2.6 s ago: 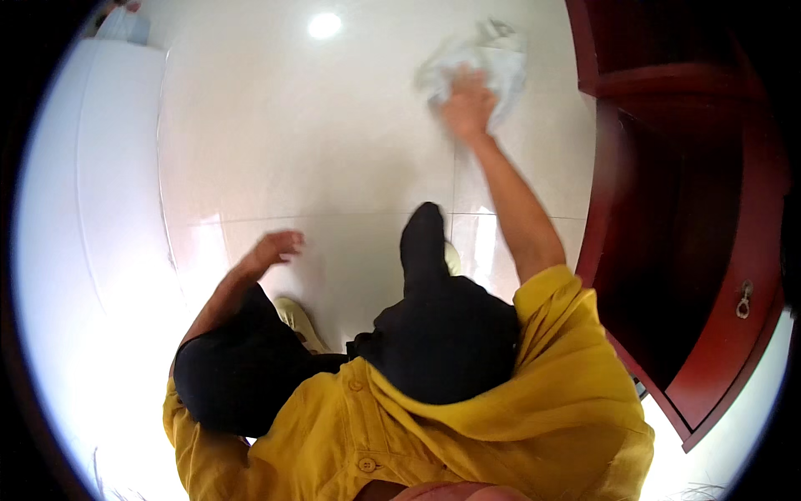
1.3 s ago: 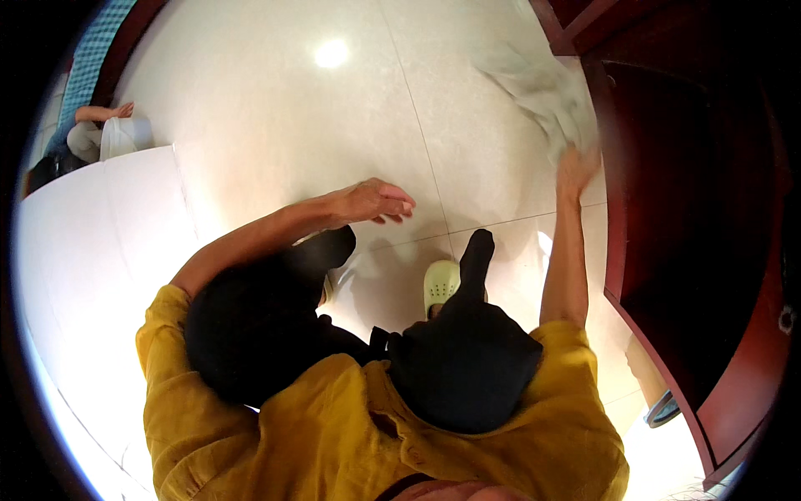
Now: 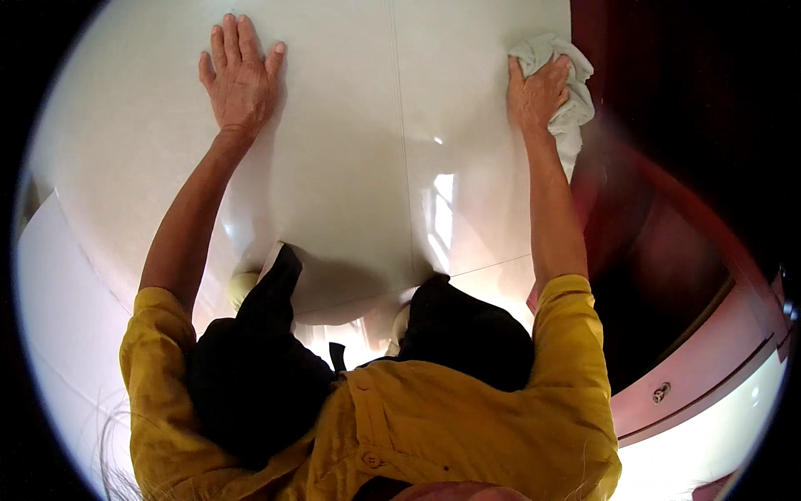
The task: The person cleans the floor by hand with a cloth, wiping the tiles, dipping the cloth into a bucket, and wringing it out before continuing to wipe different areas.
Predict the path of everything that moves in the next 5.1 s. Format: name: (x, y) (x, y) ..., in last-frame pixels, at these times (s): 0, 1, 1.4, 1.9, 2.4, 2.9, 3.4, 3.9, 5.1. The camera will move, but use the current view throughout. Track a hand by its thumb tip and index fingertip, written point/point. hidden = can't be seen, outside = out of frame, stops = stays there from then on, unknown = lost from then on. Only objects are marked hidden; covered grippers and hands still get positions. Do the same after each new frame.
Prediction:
light grey cleaning cloth: (559, 88) (340, 2) (350, 76) (491, 196) (448, 66) (221, 10) (316, 82) (294, 26) (414, 99)
left hand: (280, 45)/(244, 15) (264, 63)/(232, 36) (270, 61)/(268, 28) (133, 128)/(121, 112) (133, 125)/(117, 106) (129, 132)/(119, 111) (128, 131)/(117, 111) (132, 124)/(122, 104) (247, 191)/(239, 164)
right hand: (509, 58)/(556, 52) (225, 57)/(255, 4) (271, 130)/(304, 84) (437, 200)/(479, 189) (364, 51)/(426, 26) (179, 106)/(178, 55) (320, 168)/(298, 121) (232, 91)/(247, 42) (364, 153)/(394, 110)

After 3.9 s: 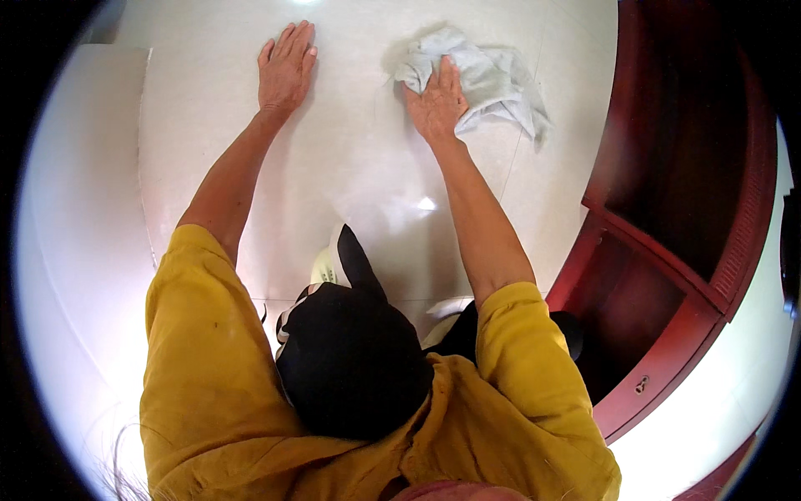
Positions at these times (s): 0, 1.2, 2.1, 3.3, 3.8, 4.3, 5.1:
light grey cleaning cloth: (473, 80) (515, 164) (524, 168) (527, 169) (526, 166) (529, 168) (511, 186)
left hand: (311, 49)/(310, 26) (382, 174)/(393, 149) (432, 124)/(429, 85) (456, 205)/(462, 158) (373, 103)/(371, 60) (424, 224)/(431, 186) (358, 146)/(382, 146)
right hand: (403, 92)/(432, 66) (465, 187)/(500, 166) (521, 178)/(521, 174) (518, 176)/(521, 170) (518, 174)/(519, 168) (517, 174)/(518, 166) (401, 204)/(426, 170)

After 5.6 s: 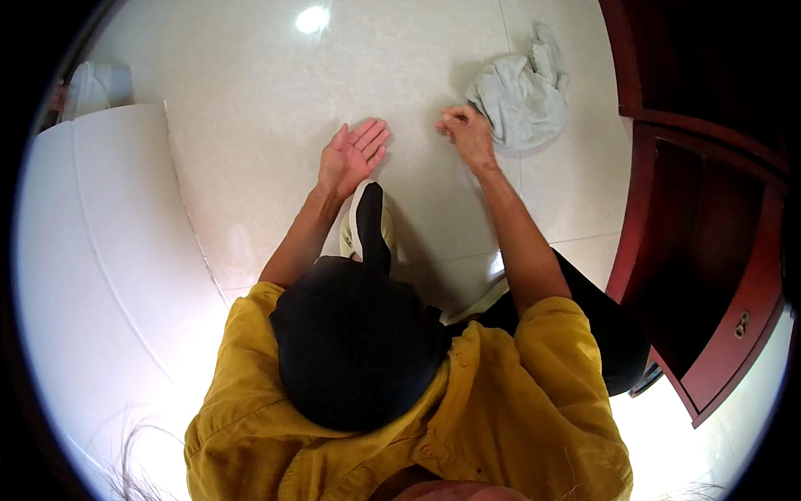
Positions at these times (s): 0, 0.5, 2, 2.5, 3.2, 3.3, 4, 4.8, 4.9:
light grey cleaning cloth: (522, 98) (522, 98) (522, 98) (522, 98) (522, 98) (522, 98) (522, 98) (401, 55) (342, 68)
left hand: (346, 124)/(375, 122) (361, 125)/(376, 120) (382, 103)/(393, 104) (359, 100)/(372, 105) (374, 112)/(385, 114) (374, 112)/(385, 117) (445, 94)/(440, 83) (306, 54)/(332, 45) (241, 89)/(279, 77)
right hand: (443, 119)/(443, 120) (464, 120)/(465, 121) (651, 415)/(650, 416) (665, 378)/(668, 380) (657, 381)/(665, 392) (663, 397)/(662, 392) (587, 361)/(590, 351) (566, 297)/(561, 287) (562, 289)/(559, 279)

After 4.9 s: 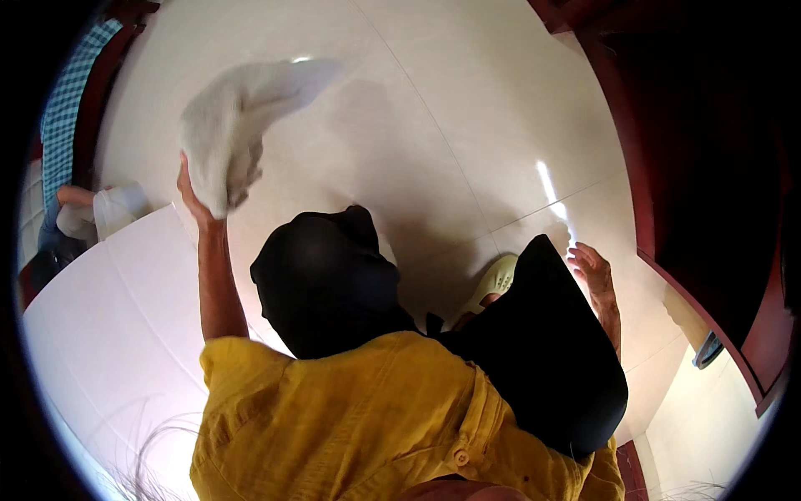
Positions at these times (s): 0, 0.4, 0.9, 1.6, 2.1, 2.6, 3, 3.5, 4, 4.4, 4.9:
light grey cleaning cloth: (234, 121) (362, 165) (377, 68) (434, 72) (302, 64) outside (538, 54) (488, 43) (245, 145) (281, 292) (269, 268)
left hand: (184, 164)/(210, 143) (388, 226)/(385, 199) (391, 106)/(376, 72) (444, 136)/(440, 101) (295, 100)/(270, 81) outside (547, 80)/(537, 45) (450, 67)/(460, 38) (264, 205)/(244, 194) (323, 304)/(303, 300) (298, 256)/(278, 265)
right hand: (574, 250)/(573, 239) (567, 168)/(587, 153) (565, 166)/(591, 155) (563, 167)/(590, 155) (560, 165)/(585, 152) (558, 171)/(585, 158) (557, 172)/(584, 160) (562, 168)/(579, 154) (564, 167)/(580, 152) (571, 153)/(586, 137) (581, 136)/(600, 119)

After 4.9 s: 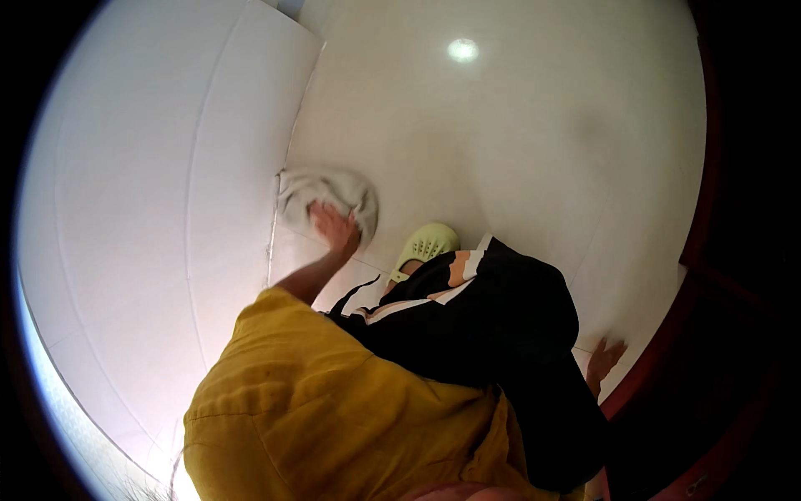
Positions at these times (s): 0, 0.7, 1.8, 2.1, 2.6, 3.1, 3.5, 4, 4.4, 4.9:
light grey cleaning cloth: (329, 200) (473, 67) (410, 86) (332, 154) (493, 137) (591, 99) (646, 188) (591, 297) (655, 284) (640, 280)
left hand: (359, 216)/(337, 204) (491, 98)/(472, 71) (399, 117)/(378, 95) (340, 175)/(315, 173) (498, 179)/(484, 142) (600, 97)/(598, 97) (657, 157)/(663, 180) (625, 285)/(603, 283) (654, 231)/(625, 222) (599, 202)/(594, 192)
right hand: (606, 342)/(626, 344) (609, 346)/(629, 348) (603, 342)/(621, 344) (603, 339)/(621, 342) (605, 333)/(621, 341) (607, 334)/(621, 344) (610, 334)/(623, 339) (613, 309)/(602, 283) (652, 314)/(671, 317) (623, 291)/(661, 276)

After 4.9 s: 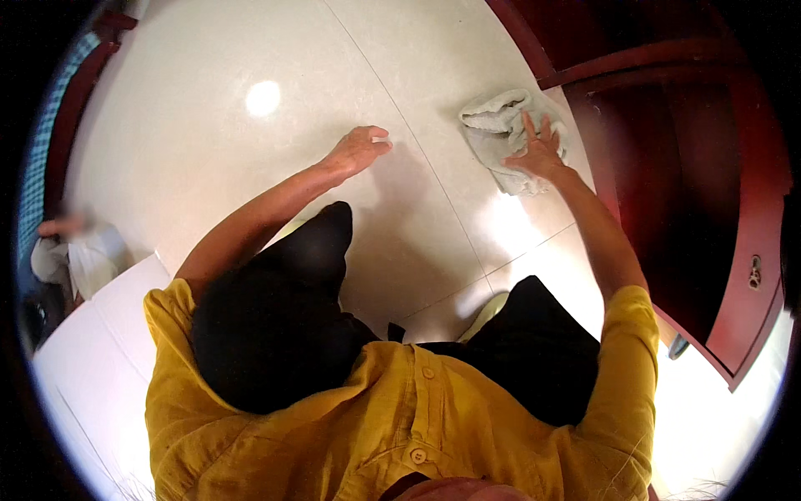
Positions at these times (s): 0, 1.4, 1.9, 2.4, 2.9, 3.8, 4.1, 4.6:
light grey cleaning cloth: (511, 138) (508, 39) (450, 5) (268, 113) (365, 48) (385, 69) (383, 65) (262, 125)
left hand: (390, 146)/(385, 137) (264, 108)/(270, 99) (257, 121)/(243, 104) (245, 126)/(236, 110) (245, 124)/(240, 107) (300, 157)/(278, 132) (247, 166)/(260, 146) (234, 189)/(252, 165)
right hand: (506, 163)/(526, 112) (505, 55)/(524, 46) (445, 14)/outside (282, 109)/(296, 97) (363, 67)/(375, 52) (393, 88)/(410, 82) (391, 87)/(408, 85) (285, 157)/(289, 134)

